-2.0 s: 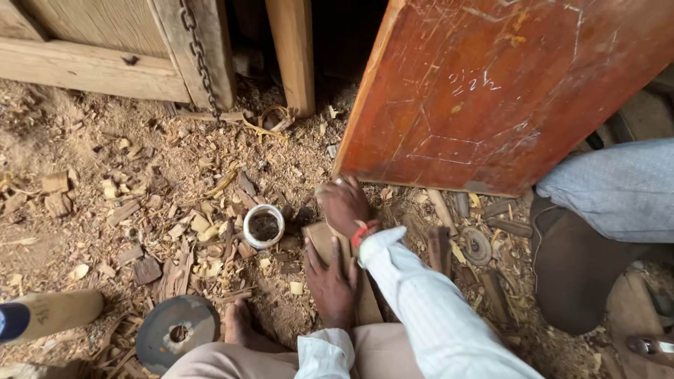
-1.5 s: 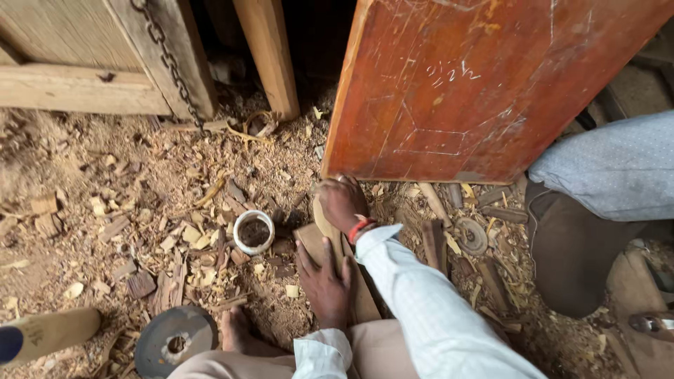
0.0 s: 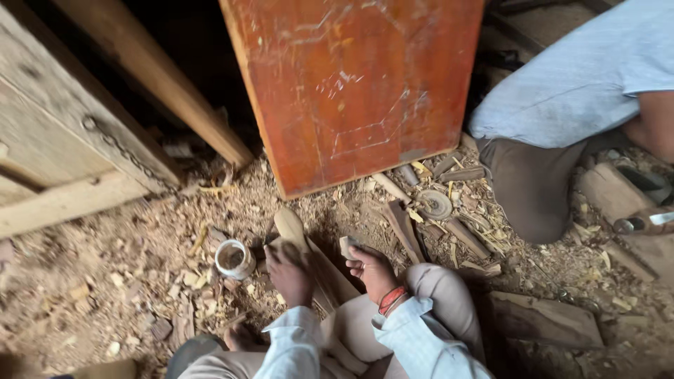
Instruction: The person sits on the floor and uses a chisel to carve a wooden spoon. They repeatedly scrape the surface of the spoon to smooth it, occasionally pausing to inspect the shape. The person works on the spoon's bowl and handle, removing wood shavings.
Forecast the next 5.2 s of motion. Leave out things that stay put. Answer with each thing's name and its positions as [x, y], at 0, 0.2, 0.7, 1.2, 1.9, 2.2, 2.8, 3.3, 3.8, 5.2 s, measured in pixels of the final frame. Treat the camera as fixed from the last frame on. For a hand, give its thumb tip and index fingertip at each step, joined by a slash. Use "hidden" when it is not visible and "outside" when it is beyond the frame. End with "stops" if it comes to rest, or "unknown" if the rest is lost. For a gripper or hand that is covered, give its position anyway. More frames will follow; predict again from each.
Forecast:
wooden spoon: [307, 256] [307, 256] [310, 264] [282, 221] [301, 289] [309, 279] [288, 295] [268, 308] stops
small piece of sandpaper: [348, 247] [356, 250] [347, 257] [362, 257] [328, 259] [328, 260] [330, 262] [306, 259] hidden [297, 274]
left hand: [305, 252]/[279, 243] [283, 238]/[266, 230] [283, 219]/[275, 213] [260, 236]/[251, 241] [287, 309]/[283, 301] [297, 304]/[293, 306] [278, 322]/[266, 317] [254, 342]/[240, 352] [251, 346]/[235, 352] [247, 339]/[231, 346]
right hand: [358, 252]/[354, 248] [363, 252]/[358, 248] [356, 258]/[352, 250] [366, 254]/[360, 248] [326, 273]/[319, 272] [315, 278]/[302, 273] [321, 268]/[317, 260] [300, 274]/[295, 267] [294, 282]/[281, 267] [299, 283]/[293, 267]

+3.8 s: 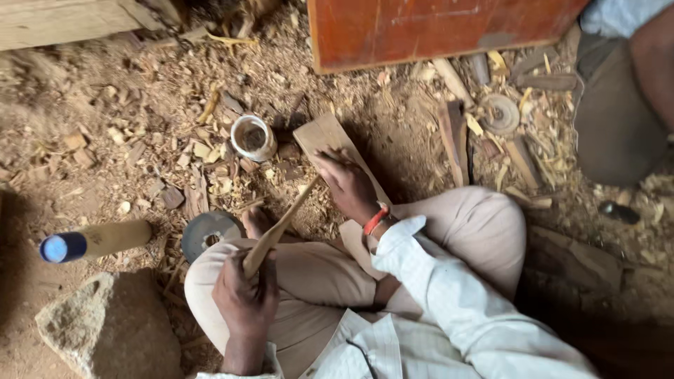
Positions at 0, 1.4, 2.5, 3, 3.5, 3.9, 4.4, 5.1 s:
small piece of sandpaper: hidden [328, 182] [296, 218] [322, 192] [346, 168] [348, 176] [329, 170] [302, 199]
left hand: [271, 259]/[253, 262] [267, 253]/[249, 258] [268, 259]/[254, 255] [271, 263]/[256, 261] [265, 253]/[251, 255] stops
right hand: [321, 189]/[307, 171] [327, 193]/[322, 173] [311, 215]/[302, 214] [319, 196]/[305, 196] [340, 193]/[329, 192] [338, 193]/[328, 189] [328, 191]/[313, 186] [321, 211]/[305, 207]

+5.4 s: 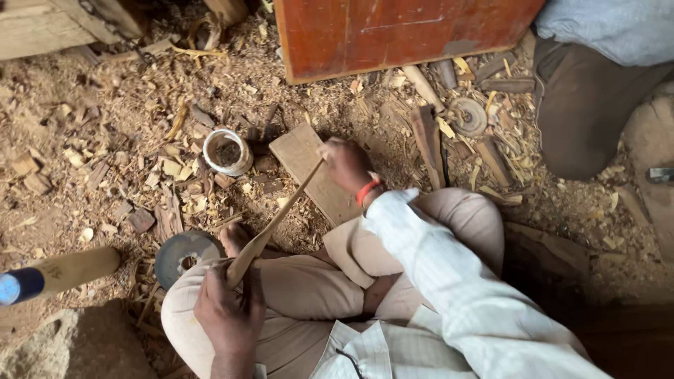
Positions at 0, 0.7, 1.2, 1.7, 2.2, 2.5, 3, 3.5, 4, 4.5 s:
wooden spoon: [278, 217] [283, 225] [284, 223] [293, 221] [281, 223] [281, 232] [302, 230] [292, 235] [290, 269] [282, 247]
small piece of sandpaper: [324, 151] hidden hidden hidden [375, 180] stops
small round sanding disc: [468, 116] [468, 116] [468, 116] [468, 116] [470, 109] [471, 107] [479, 110] [418, 161] [292, 268] [315, 209]
left hand: [252, 265]/[234, 268] [263, 272]/[248, 269] [267, 270]/[255, 266] [266, 275]/[249, 271] [256, 271]/[242, 266] [255, 271]/[240, 264] [296, 266]/[286, 250] [293, 292]/[288, 269] [278, 297]/[276, 273] [267, 287]/[259, 267]
right hand: [326, 163]/[314, 161] [314, 216]/[295, 214] [319, 203]/[300, 200] [316, 180]/[304, 171] [442, 89]/[444, 90] [459, 115]/[481, 106] [464, 114]/[469, 112] [343, 202]/[324, 185] [302, 280]/[283, 218] [299, 234]/[287, 182]

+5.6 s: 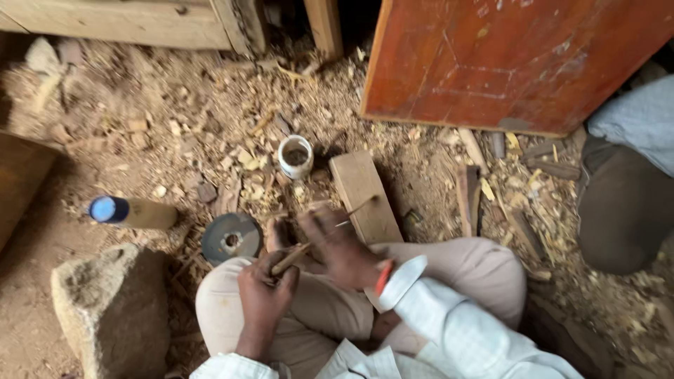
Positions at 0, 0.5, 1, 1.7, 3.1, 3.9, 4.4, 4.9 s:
wooden spoon: [305, 248] [333, 222] [339, 220] [323, 232] [304, 239] [302, 242] hidden hidden
small round sanding disc: [321, 232] [309, 239] [312, 235] [374, 198] [322, 224] [320, 225] hidden hidden
left hand: [289, 266]/[287, 252] [288, 272]/[288, 255] [284, 271]/[276, 256] [288, 269]/[288, 249] [271, 239]/[272, 258] [270, 239]/[268, 261] [290, 230]/[282, 239] [267, 230]/[262, 221]
right hand: [324, 248]/[317, 206] [328, 252]/[318, 210] [321, 254]/[315, 219] [348, 220]/[341, 193] [325, 245]/[319, 206] [316, 248]/[313, 210] [360, 226]/[367, 182] [306, 249]/[295, 205]

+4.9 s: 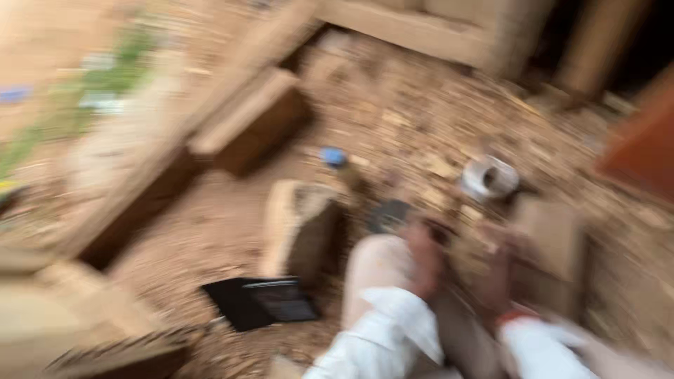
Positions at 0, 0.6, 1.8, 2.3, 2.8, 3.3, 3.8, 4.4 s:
wooden spoon: hidden [460, 243] [509, 258] [500, 263] [518, 266] [498, 253] [505, 247] [507, 255]
small round sanding disc: hidden [481, 245] [547, 259] [548, 268] [501, 253] [506, 247] [508, 243] [538, 262]
left hand: [427, 229]/[427, 219] [428, 221]/[436, 215] [444, 224]/[456, 217] [466, 253]/[474, 242] [467, 256]/[472, 246] [471, 251]/[475, 240] [470, 248]/[473, 237] [469, 252]/[474, 244]
right hand: [463, 267]/[481, 221] [478, 261]/[496, 230] [509, 272]/[536, 227] [523, 283]/[560, 238] [475, 265]/[518, 220] [498, 262]/[519, 227] [503, 267]/[526, 223] [524, 270]/[542, 225]

